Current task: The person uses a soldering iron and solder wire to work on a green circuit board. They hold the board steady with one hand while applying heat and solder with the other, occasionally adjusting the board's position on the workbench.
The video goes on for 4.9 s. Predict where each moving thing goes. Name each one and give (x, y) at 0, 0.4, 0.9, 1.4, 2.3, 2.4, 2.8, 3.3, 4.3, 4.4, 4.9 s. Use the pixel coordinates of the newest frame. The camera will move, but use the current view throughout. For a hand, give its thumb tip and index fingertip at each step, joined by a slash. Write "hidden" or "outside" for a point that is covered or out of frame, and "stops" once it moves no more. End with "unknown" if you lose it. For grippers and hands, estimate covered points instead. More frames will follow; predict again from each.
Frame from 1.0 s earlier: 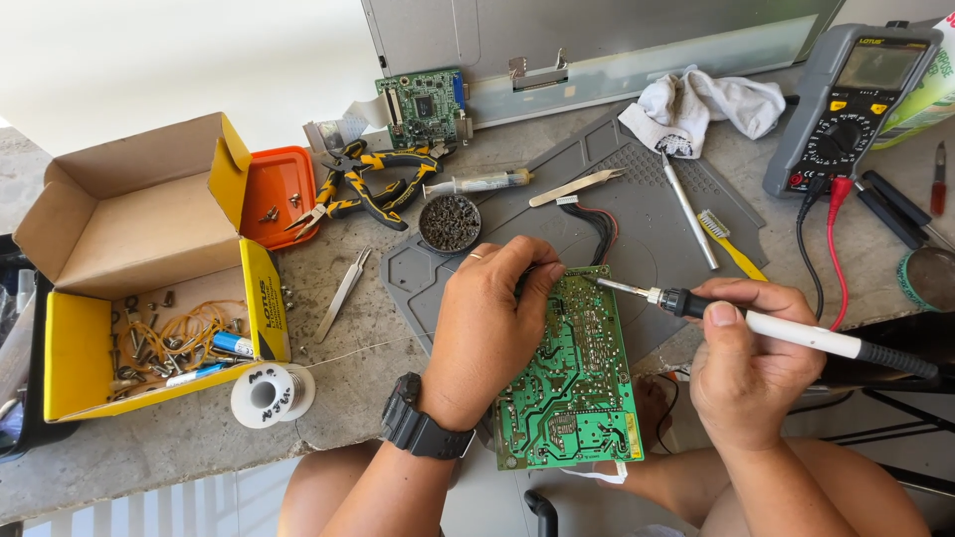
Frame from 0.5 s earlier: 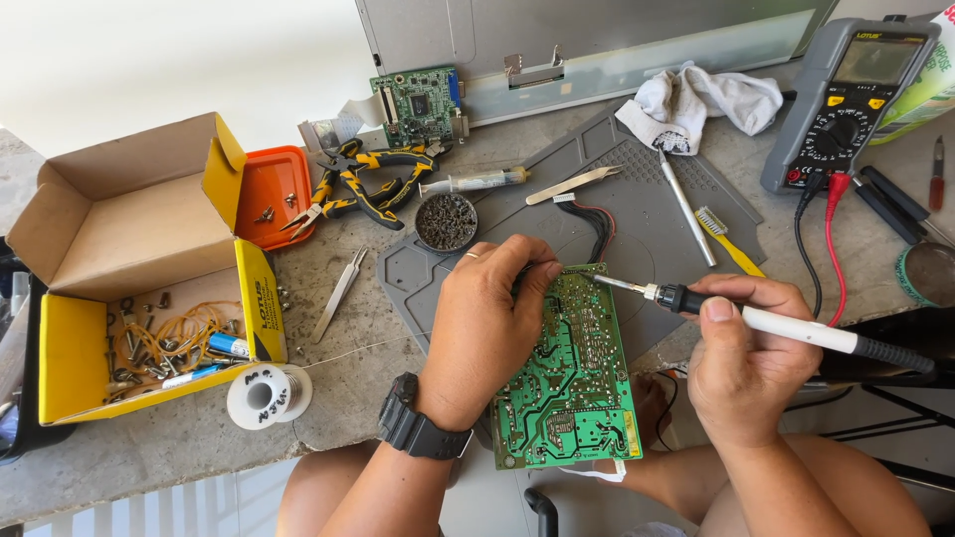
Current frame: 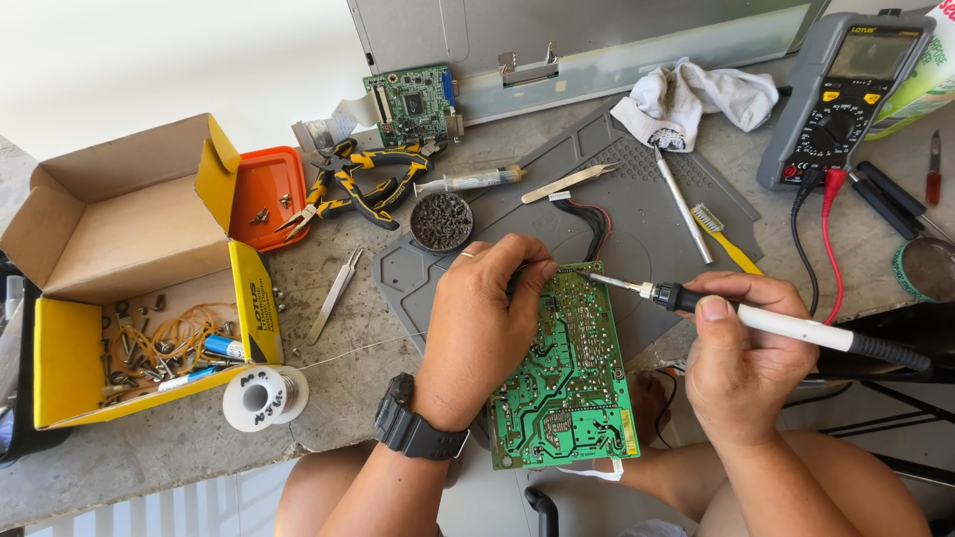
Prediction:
right hand: (712, 300)/(713, 290) (712, 300)/(712, 291) (717, 302)/(719, 290) (710, 299)/(706, 291) (721, 300)/(722, 286) (725, 302)/(727, 288) (719, 297)/(720, 286) (718, 298)/(719, 286) (728, 300)/(733, 285) (724, 299)/(729, 286) (714, 297)/(719, 284)

